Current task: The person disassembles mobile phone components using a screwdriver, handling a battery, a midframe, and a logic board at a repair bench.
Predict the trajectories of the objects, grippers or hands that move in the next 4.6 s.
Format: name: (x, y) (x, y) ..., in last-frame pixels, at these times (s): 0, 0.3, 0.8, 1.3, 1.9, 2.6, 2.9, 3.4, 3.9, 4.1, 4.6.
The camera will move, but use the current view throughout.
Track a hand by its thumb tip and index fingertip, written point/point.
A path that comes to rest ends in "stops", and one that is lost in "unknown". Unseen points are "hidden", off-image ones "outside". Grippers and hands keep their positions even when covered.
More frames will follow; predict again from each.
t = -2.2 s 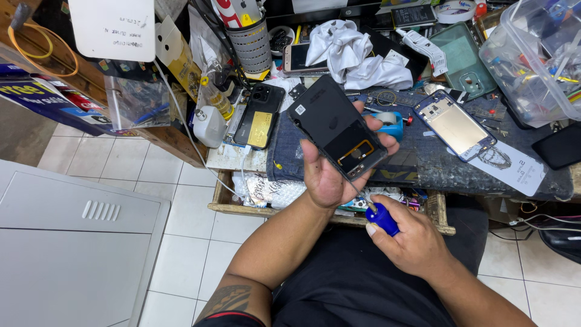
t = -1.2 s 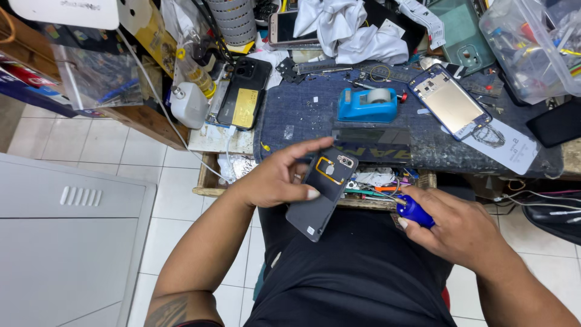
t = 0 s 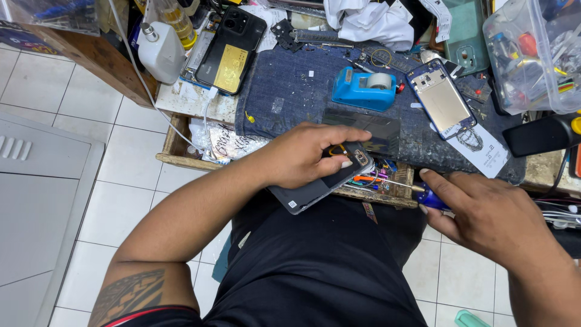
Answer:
black phone back cover: (320, 182) (322, 181) (316, 177) (318, 176) (316, 169) (338, 85) (343, 76) (338, 86) (331, 84) (327, 80) (319, 85)
blue-handled screwdriver: (430, 195) (419, 196) (425, 191) (413, 190) (415, 185) (424, 118) (422, 120) (420, 127) (406, 126) (400, 121) (396, 123)
left hand: (346, 165)/(369, 135) (349, 169)/(382, 142) (349, 172)/(387, 155) (355, 174)/(393, 157) (349, 164)/(386, 146) (362, 75)/(397, 38) (369, 63)/(400, 27) (365, 67)/(395, 33) (356, 60)/(377, 19) (348, 57)/(366, 15) (345, 60)/(363, 16)
right hand: (425, 215)/(427, 173) (421, 214)/(414, 175) (430, 210)/(416, 166) (418, 208)/(405, 169) (419, 203)/(406, 163) (416, 133)/(422, 96) (413, 131)/(424, 98) (411, 139)/(423, 108) (396, 135)/(411, 107) (390, 131)/(405, 101) (385, 132)/(400, 103)

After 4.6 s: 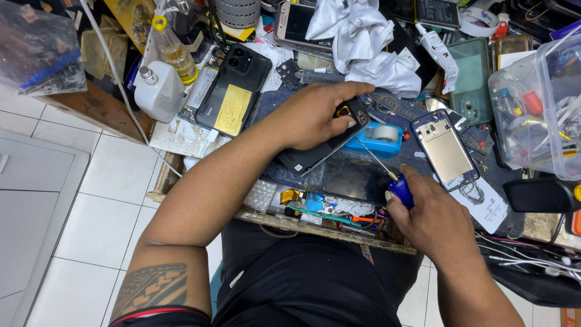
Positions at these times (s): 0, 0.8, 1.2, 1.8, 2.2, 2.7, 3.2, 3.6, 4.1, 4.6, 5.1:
black phone back cover: (324, 147) (326, 148) (335, 148) (311, 156) (311, 168) (293, 162) (277, 156) (267, 170) stops
blue-handled screwdriver: (399, 188) (398, 192) (386, 212) (375, 235) (373, 238) (368, 241) (342, 232) (339, 231) (340, 233) stops
left hand: (352, 125)/(374, 85) (352, 121)/(370, 78) (336, 118)/(320, 83) (306, 137)/(309, 108) (295, 160)/(318, 115) (238, 140)/(310, 115) (236, 154)/(285, 115) (219, 161)/(271, 132) (214, 161)/(278, 137) (212, 162)/(281, 140) (214, 162)/(284, 142)
right hand: (388, 197)/(405, 167) (387, 198)/(403, 169) (375, 219)/(389, 190) (363, 242)/(375, 214) (361, 245)/(373, 216) (357, 251)/(367, 219) (333, 243)/(340, 215) (331, 240)/(339, 212) (332, 241)/(341, 213) stops

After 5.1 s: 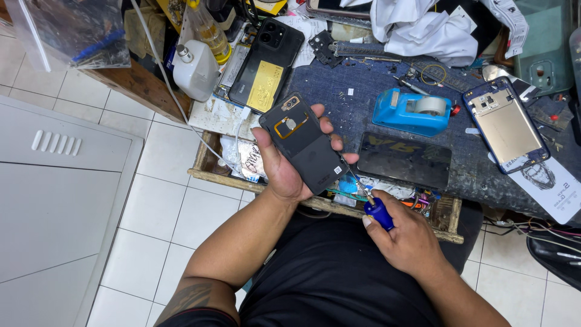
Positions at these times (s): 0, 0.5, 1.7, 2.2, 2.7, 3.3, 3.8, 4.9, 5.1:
black phone back cover: (302, 144) (303, 145) (316, 156) (312, 151) (321, 159) (328, 165) stops
left hand: (249, 132)/(318, 111) (248, 137)/(318, 111) (264, 147)/(335, 123) (260, 147)/(331, 119) (269, 151)/(341, 123) (277, 157)/(350, 134) (276, 159)/(349, 134) (281, 158)/(355, 139) (279, 156)/(355, 137)
right hand: (367, 220)/(375, 193) (369, 222)/(376, 193) (367, 216)/(375, 187) (364, 216)/(372, 188) (365, 213)/(375, 183) stops

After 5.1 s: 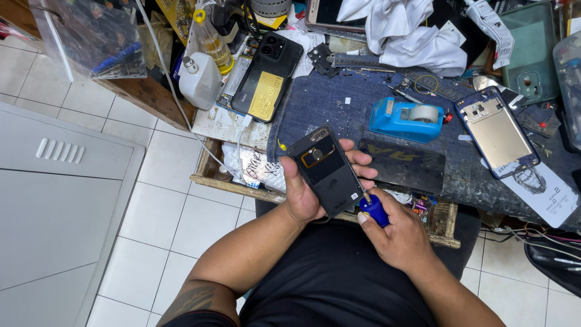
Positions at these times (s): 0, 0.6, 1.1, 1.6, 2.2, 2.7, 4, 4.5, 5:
black phone back cover: (326, 171) (327, 172) (327, 173) (317, 163) (315, 158) (318, 161) (323, 166) (295, 133) (387, 43)
blue-handled screwdriver: (373, 209) (374, 209) (375, 210) (376, 213) (373, 218) (377, 214) (375, 209) (436, 221) (460, 226)
left hand: (280, 162)/(352, 143) (281, 162)/(353, 145) (280, 162)/(354, 144) (271, 155)/(345, 135) (268, 149)/(340, 131) (270, 152)/(343, 133) (277, 152)/(352, 135) (287, 130)/(299, 103) (356, 49)/(389, 15)
right hand: (362, 216)/(370, 187) (363, 218)/(372, 187) (364, 218)/(372, 188) (365, 220)/(372, 192) (364, 225)/(372, 196) (366, 223)/(375, 195) (364, 218)/(373, 188) (426, 230)/(436, 201) (449, 233)/(458, 208)

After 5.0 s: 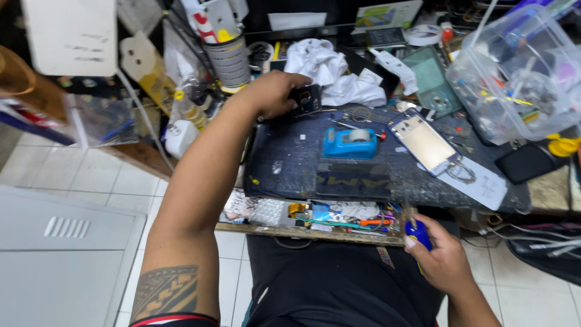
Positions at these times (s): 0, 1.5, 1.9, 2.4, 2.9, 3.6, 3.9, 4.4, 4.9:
black phone back cover: (300, 100) (291, 110) stops
blue-handled screwdriver: (417, 233) (415, 270) (400, 265) (400, 277) (406, 282) (468, 260) (467, 232) (469, 222) (454, 231)
left hand: (292, 106)/(309, 80) (345, 253)/(346, 239) (346, 262)/(340, 258) (331, 271)/(322, 270) (323, 273)/(316, 275) (289, 226)/(286, 233) (280, 195)/(279, 191) (81, 206)/(87, 210) (59, 169)/(53, 171)
right hand: (408, 240)/(411, 217) (413, 288)/(409, 241) (402, 285)/(397, 243) (412, 299)/(400, 253) (424, 298)/(404, 257) (465, 272)/(469, 227) (455, 247)/(464, 210) (435, 209)/(441, 188) (444, 240)/(454, 212)

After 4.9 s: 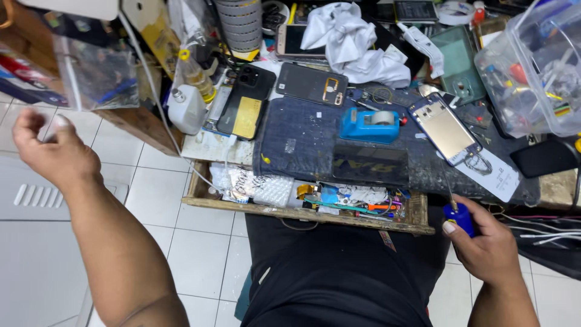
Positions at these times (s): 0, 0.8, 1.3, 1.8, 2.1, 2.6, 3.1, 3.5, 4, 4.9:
blue-handled screwdriver: (458, 218) (456, 233) (448, 229) (462, 228) (461, 230) (453, 214) (397, 199) (393, 196) stops
blue and silver phone midframe: (445, 128) (445, 128) (445, 128) (450, 137) (444, 136) (420, 50) (351, 78) (339, 87) (340, 90) (334, 95)
left hand: (36, 126)/(27, 127) (356, 174)/(374, 149) (360, 181)/(375, 150) (444, 123)/(463, 119) (424, 125)/(463, 122) (386, 52)/(436, 44) (320, 84)/(367, 56) (310, 94)/(355, 69) (309, 96)/(358, 75) (307, 102)/(352, 74)
right hand: (447, 226)/(458, 200) (444, 240)/(452, 217) (437, 236)/(443, 212) (449, 234)/(459, 212) (449, 234)/(457, 214) (441, 224)/(447, 198) (387, 204)/(395, 178) (383, 199)/(392, 175) (375, 200)/(384, 175) (377, 200)/(389, 174)

